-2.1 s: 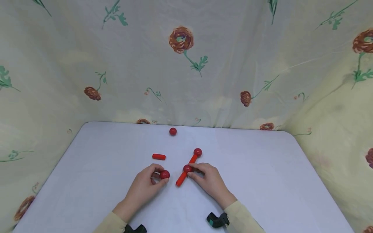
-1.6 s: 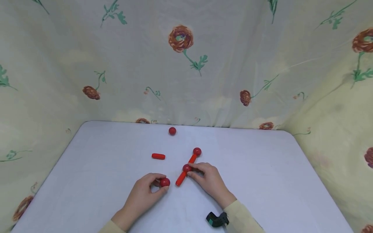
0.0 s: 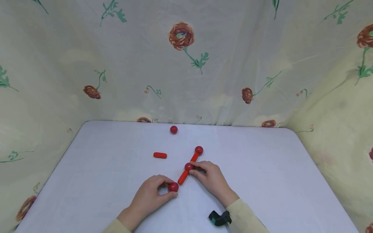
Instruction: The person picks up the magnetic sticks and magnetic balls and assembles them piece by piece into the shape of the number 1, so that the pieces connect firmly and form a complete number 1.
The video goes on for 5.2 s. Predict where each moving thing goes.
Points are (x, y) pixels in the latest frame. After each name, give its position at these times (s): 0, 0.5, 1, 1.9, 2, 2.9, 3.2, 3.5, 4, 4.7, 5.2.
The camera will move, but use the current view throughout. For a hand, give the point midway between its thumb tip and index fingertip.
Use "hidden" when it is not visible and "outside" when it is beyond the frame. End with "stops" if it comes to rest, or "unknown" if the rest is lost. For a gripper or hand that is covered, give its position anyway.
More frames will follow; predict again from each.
left hand: (181, 184) (182, 184) (183, 184) (182, 184) (182, 184) (182, 184) (182, 182) (178, 175) (171, 155) (168, 148) (167, 151)

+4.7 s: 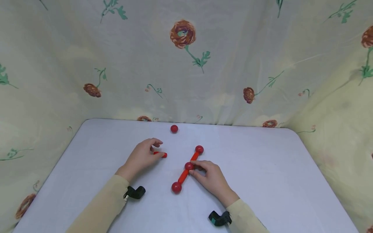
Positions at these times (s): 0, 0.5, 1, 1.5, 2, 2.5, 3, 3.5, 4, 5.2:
red magnetic ball: (177, 188) (177, 188) (177, 188) (177, 187) (178, 185) (178, 182) (178, 178) (178, 175) stops
red magnetic stick: (161, 154) (160, 155) (160, 155) (160, 159) (159, 171) (163, 179) (164, 181) (166, 182) (167, 183) (170, 183)
red magnetic ball-and-stick chain: (189, 166) (189, 166) (189, 166) (189, 166) (188, 164) (188, 162) (188, 158) (188, 156) stops
left hand: (168, 147) (167, 151) (167, 153) (166, 158) (167, 168) (170, 176) (171, 178) (173, 178) (174, 179) (176, 180)
right hand: (194, 164) (194, 164) (194, 164) (194, 164) (193, 162) (193, 159) (193, 156) stops

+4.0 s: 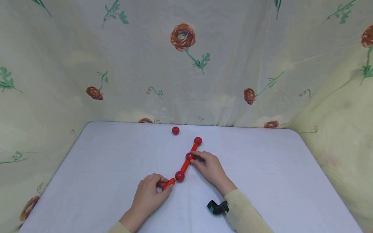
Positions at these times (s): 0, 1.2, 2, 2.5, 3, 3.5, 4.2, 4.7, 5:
left hand: (175, 180) (178, 182) (177, 182) (176, 182) (177, 182) (178, 184) (168, 145) (179, 130) (181, 130)
right hand: (194, 155) (194, 155) (196, 155) (187, 169) (185, 172) stops

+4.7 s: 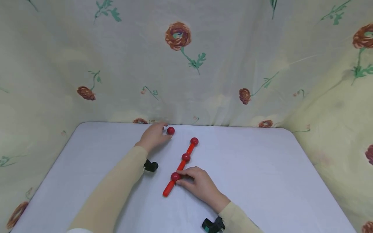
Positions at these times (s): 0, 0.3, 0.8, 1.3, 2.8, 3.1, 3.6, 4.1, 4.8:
red magnetic ball: (171, 131) (171, 130) (165, 134) (154, 150) (158, 197) stops
left hand: (174, 130) (176, 130) (171, 134) (161, 148) (166, 193) (166, 194) stops

